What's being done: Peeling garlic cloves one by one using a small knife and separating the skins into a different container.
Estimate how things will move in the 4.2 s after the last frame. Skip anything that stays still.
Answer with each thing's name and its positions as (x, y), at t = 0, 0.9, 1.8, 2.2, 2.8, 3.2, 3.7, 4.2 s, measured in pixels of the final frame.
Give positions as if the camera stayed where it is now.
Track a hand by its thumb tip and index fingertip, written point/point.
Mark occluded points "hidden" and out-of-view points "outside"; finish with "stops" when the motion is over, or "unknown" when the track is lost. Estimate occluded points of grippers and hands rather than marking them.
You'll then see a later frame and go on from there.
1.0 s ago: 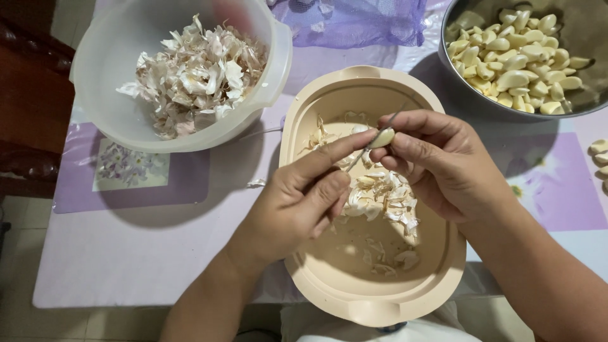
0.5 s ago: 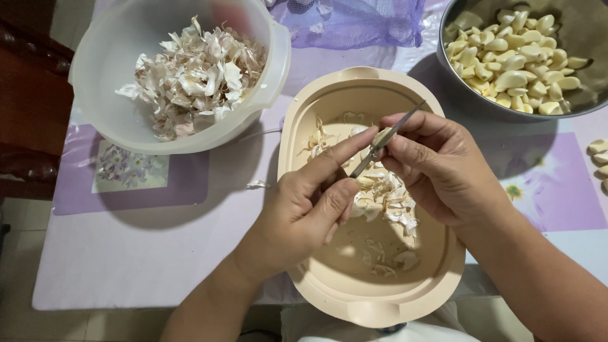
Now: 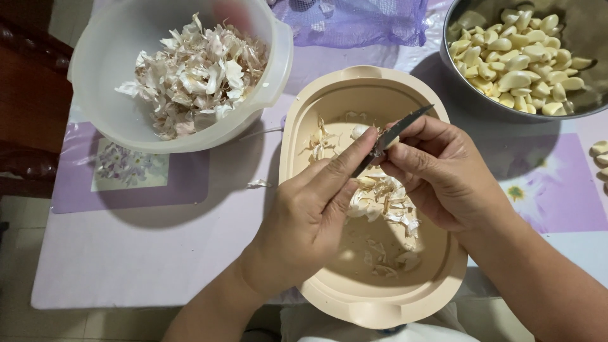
small paring knife: (371, 156) (333, 144) (376, 166) (377, 167) (380, 168) (374, 165) (361, 167) (345, 154)
garlic clove: (384, 148) (393, 144) (389, 148) (390, 149) (390, 151) (388, 149) (386, 147) (398, 134)
left hand: (353, 184)/(369, 137) (333, 173)/(345, 119) (363, 192)/(378, 139) (361, 193)/(379, 145) (362, 196)/(380, 146) (362, 191)/(375, 144) (353, 186)/(371, 139) (345, 189)/(355, 131)
right hand: (395, 153)/(391, 136) (402, 154)/(393, 128) (397, 168)/(403, 124) (392, 169)/(409, 113) (395, 167)/(411, 106) (386, 165)/(407, 107) (393, 161)/(402, 125) (409, 143)/(402, 116)

